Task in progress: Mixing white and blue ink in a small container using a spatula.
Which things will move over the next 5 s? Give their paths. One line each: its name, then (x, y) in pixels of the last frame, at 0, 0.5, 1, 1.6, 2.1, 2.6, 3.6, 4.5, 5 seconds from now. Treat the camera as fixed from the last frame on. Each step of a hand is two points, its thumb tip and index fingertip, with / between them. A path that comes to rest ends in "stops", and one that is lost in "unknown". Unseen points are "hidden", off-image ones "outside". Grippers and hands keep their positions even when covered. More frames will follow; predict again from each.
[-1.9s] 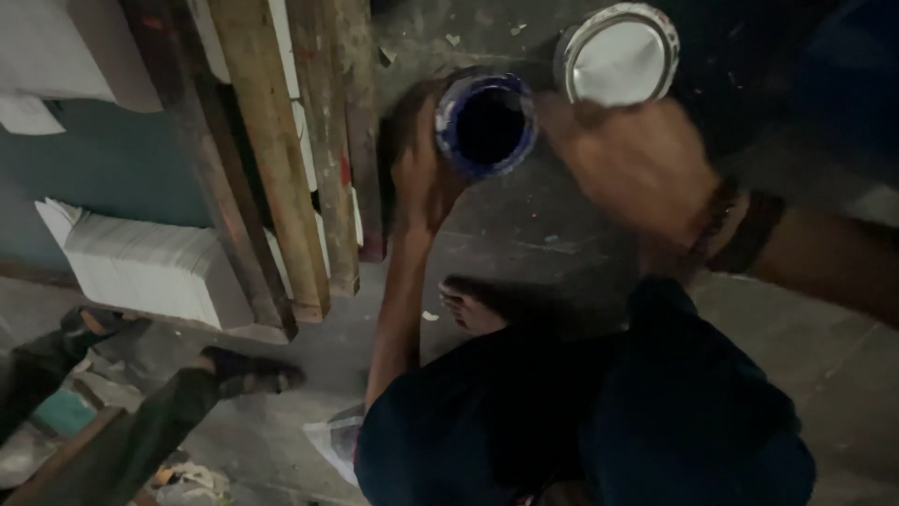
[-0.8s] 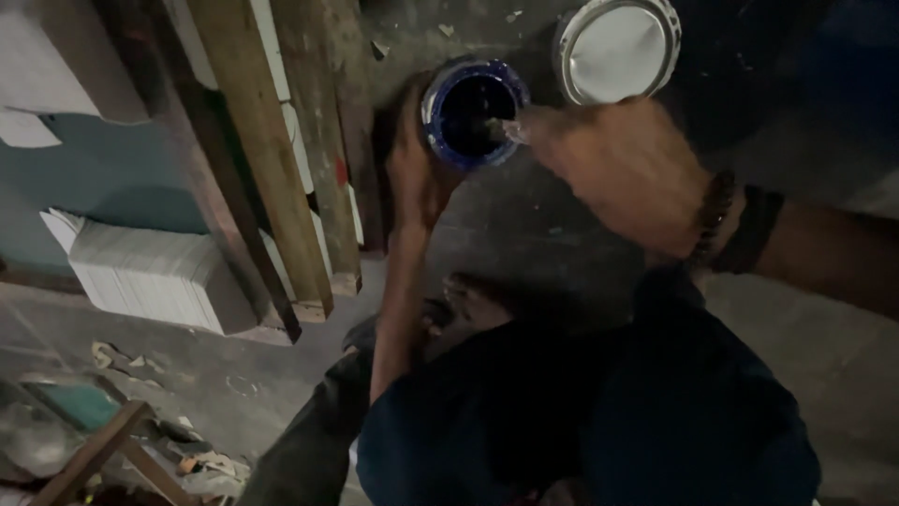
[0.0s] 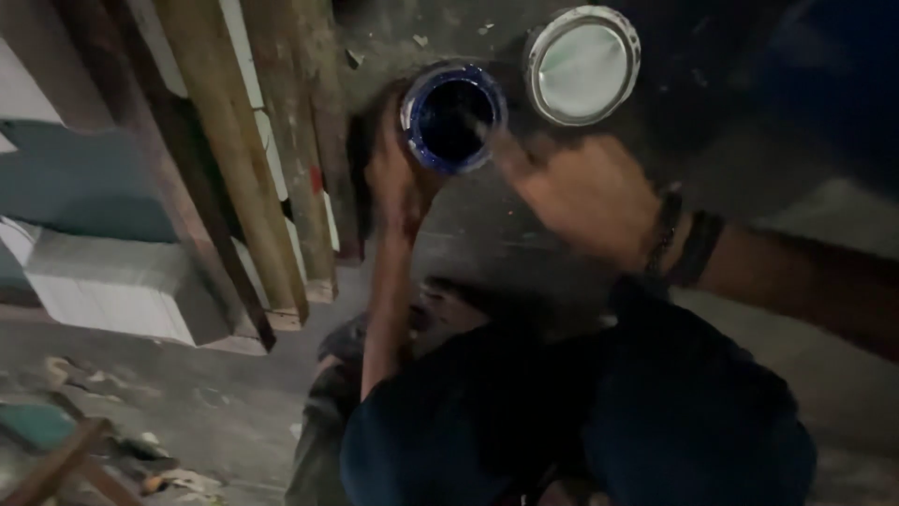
blue ink container: (452, 117) (462, 121) (464, 118) (465, 118) (468, 119) (466, 114) (354, 119) (68, 361) (164, 272)
paint-stained metal spatula: (480, 129) (494, 111) (503, 138) (492, 140) (496, 130) (499, 123) (526, 143) hidden hidden
left hand: (459, 158)/(401, 92) (461, 165)/(410, 95) (458, 166)/(406, 94) (453, 161)/(413, 82) (451, 154)/(417, 77) (448, 154)/(410, 86) (363, 162)/(248, 76) (153, 377)/outside (230, 317)/outside
right hand: (535, 161)/(503, 114) (531, 157)/(506, 130) (539, 154)/(511, 117) (539, 169)/(520, 132) (570, 158)/(524, 112) (556, 157)/(531, 107) (652, 150)/(617, 137) unknown

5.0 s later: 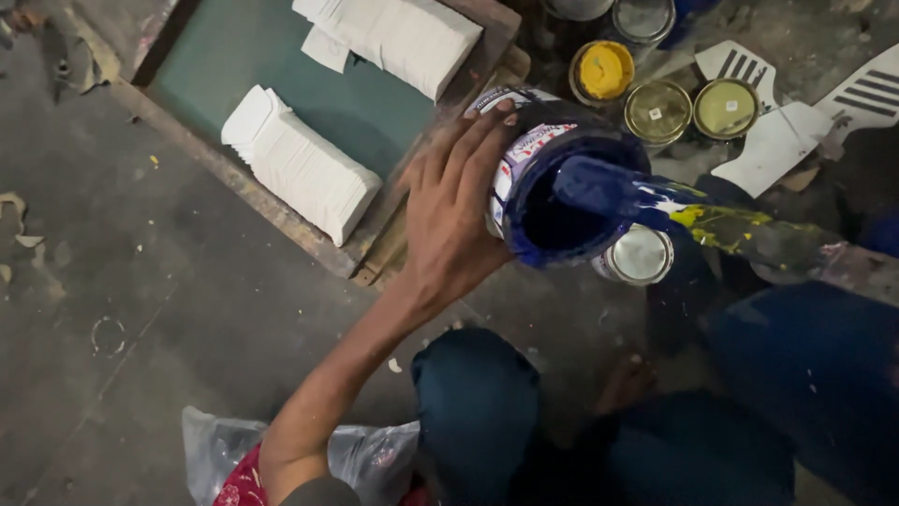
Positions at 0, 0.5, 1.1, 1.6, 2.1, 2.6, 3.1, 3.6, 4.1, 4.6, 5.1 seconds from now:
blue ink container: (559, 179) (690, 166) (681, 191) (660, 184) (655, 191) (652, 179) (642, 178) (662, 187) stops
paint-stained metal spatula: hidden (745, 217) (674, 258) (699, 279) (725, 260) (737, 268) (750, 250) (756, 221) (750, 220) (744, 215) (741, 210)
round metal can lid: (639, 254) (639, 254) (639, 254) (639, 254) (639, 254) (639, 254) (639, 254) (639, 254) (639, 254) (792, 228) (656, 286)
left hand: (536, 230)/(503, 122) (604, 224)/(575, 125) (613, 253)/(605, 165) (611, 251)/(598, 164) (611, 257)/(596, 174) (615, 248)/(587, 172) (610, 247)/(580, 175) (595, 276)/(551, 225) (649, 291)/(683, 276) (650, 266)/(668, 259) (579, 296)/(581, 294)

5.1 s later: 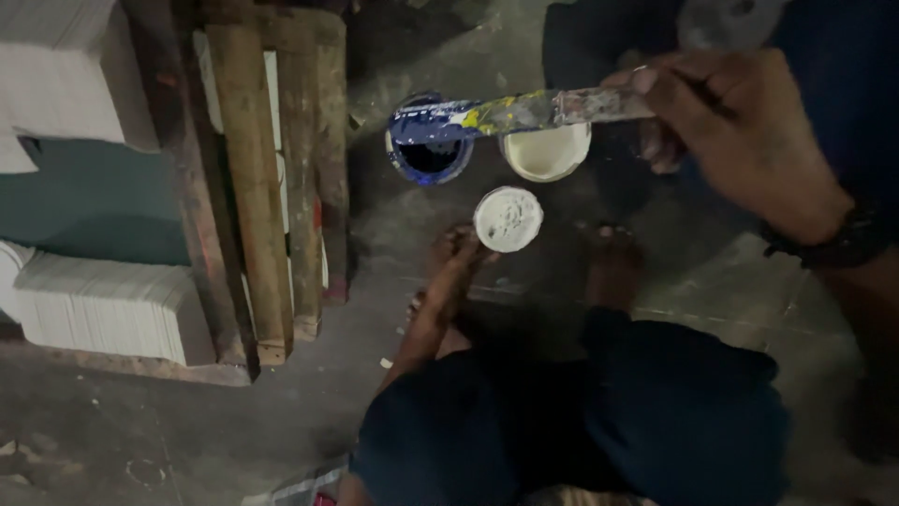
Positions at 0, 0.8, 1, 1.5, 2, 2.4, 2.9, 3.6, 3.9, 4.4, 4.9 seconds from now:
paint-stained metal spatula: (523, 112) (539, 101) (547, 91) (553, 99) (569, 120) (588, 130) (591, 139) (583, 141) (586, 144) (598, 138) (598, 108)
white ink can: (545, 146) (535, 149) (532, 165) (400, 233) (356, 204) (353, 192) (361, 188) (356, 185) (360, 185) (364, 180) (387, 176)
round metal can lid: (507, 219) (532, 227) stops
left hand: (476, 234)/(478, 228) (549, 182)/(507, 117) (549, 201)/(505, 135) (451, 272)/(364, 198) (414, 224)/(319, 184) (405, 205)/(316, 172) (402, 203)/(333, 162) (395, 203)/(348, 154) (397, 206)/(347, 154) (404, 205)/(345, 152) (408, 202)/(333, 150)
right hand: (643, 84)/(616, 84) (659, 69)/(640, 78) (672, 67)/(655, 71) (680, 90)/(662, 82) (687, 116)/(669, 113) (712, 128)/(692, 130) (716, 140)/(701, 136) (713, 142)/(691, 141) (711, 143)/(690, 139) (714, 142)/(689, 144) (698, 154)/(669, 150)

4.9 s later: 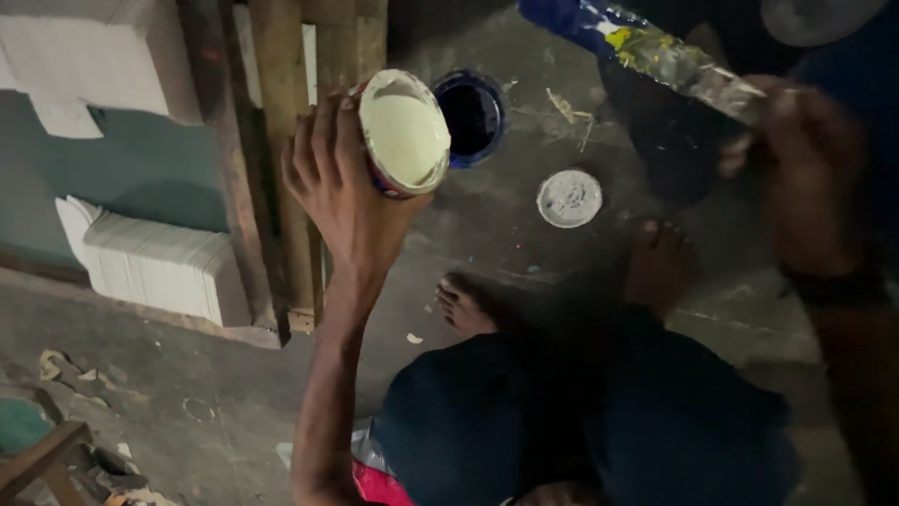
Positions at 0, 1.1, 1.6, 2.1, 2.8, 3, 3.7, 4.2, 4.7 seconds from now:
paint-stained metal spatula: (653, 53) (638, 71) (609, 54) (620, 55) (698, 67) (688, 65) (675, 66) (680, 90) (680, 90)
left hand: (432, 165)/(349, 107) (436, 166)/(360, 111) (436, 173)/(351, 116) (434, 169)/(353, 117) (437, 170)/(351, 113) (434, 166)/(347, 111) (435, 167)/(346, 111) (437, 167)/(347, 113) (436, 172)/(357, 124)
right hand: (775, 106)/(739, 103) (737, 120)/(709, 116) (631, 117)/(620, 102) (632, 106)/(620, 88) (646, 146)/(648, 126) (661, 143)/(658, 118) (668, 137)/(672, 122) (621, 202)/(644, 169) (607, 185)/(614, 182)

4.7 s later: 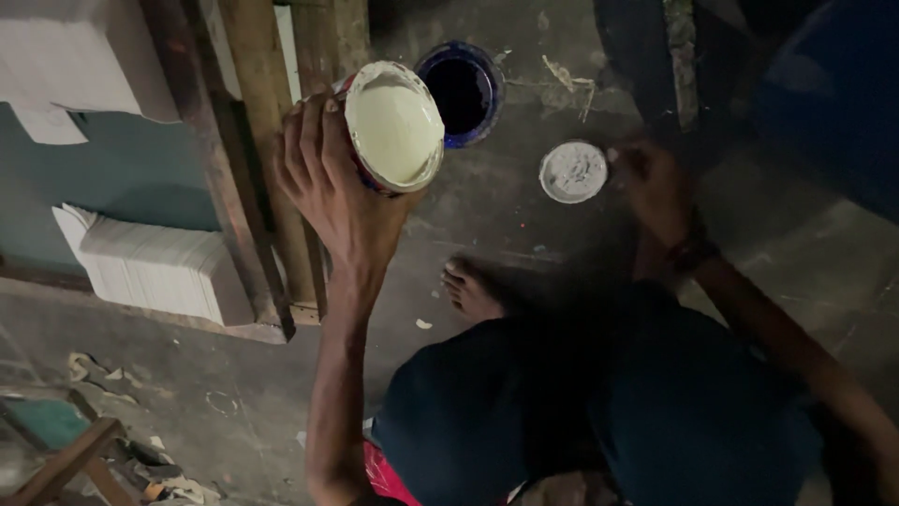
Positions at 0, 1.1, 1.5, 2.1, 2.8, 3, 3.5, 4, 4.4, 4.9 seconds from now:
round metal can lid: (573, 173) (570, 180) (571, 183) (563, 183) (499, 71) (492, 67) (476, 70) (473, 71) (482, 73) (466, 78)
left hand: (426, 156)/(335, 110) (429, 156)/(339, 103) (433, 152)/(344, 101) (426, 149)/(369, 93) (412, 137)/(373, 84) (416, 143)/(367, 87) (431, 147)/(353, 81) (428, 149)/(353, 89) (433, 152)/(345, 92) (432, 147)/(345, 88)
right hand: (611, 157)/(619, 154) (580, 223)/(588, 149) (598, 180)/(608, 143) (597, 185)/(589, 176) (551, 87)/(563, 66) (545, 87)/(556, 68) (534, 92)/(547, 74) (535, 93)/(545, 79) (533, 96)/(551, 76) (527, 98)/(531, 81)

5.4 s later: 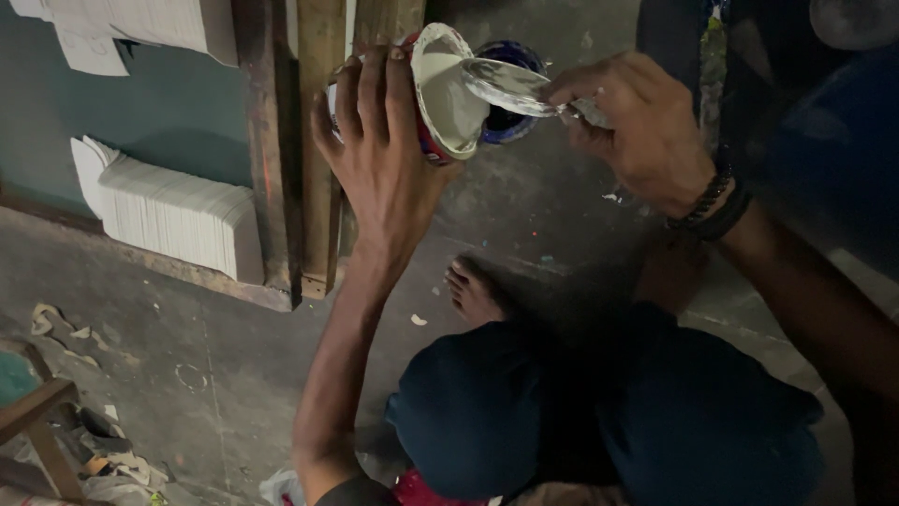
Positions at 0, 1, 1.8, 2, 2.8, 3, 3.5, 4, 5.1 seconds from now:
white ink can: (427, 96) (421, 76) (395, 95) (384, 113) (413, 149) (421, 149) (410, 149) (418, 138) outside
round metal can lid: (510, 87) (522, 109) (537, 59) (544, 53) (527, 59) (468, 99) (406, 150) (413, 144) outside
left hand: (463, 137)/(393, 56) (460, 126)/(372, 41) (454, 132)/(325, 79) (446, 145)/(321, 109) (462, 175)/(364, 142) (465, 184)/(366, 142) (461, 183)/(357, 140) (454, 161)/(361, 130) outside
right hand: (563, 120)/(569, 96) (572, 141)/(570, 115) (598, 73)/(600, 54) (609, 62)/(602, 46) (588, 63)/(580, 54) (538, 116)/(533, 88) (462, 198)/(441, 180) (470, 221)/(435, 190) (774, 122)/(801, 74)

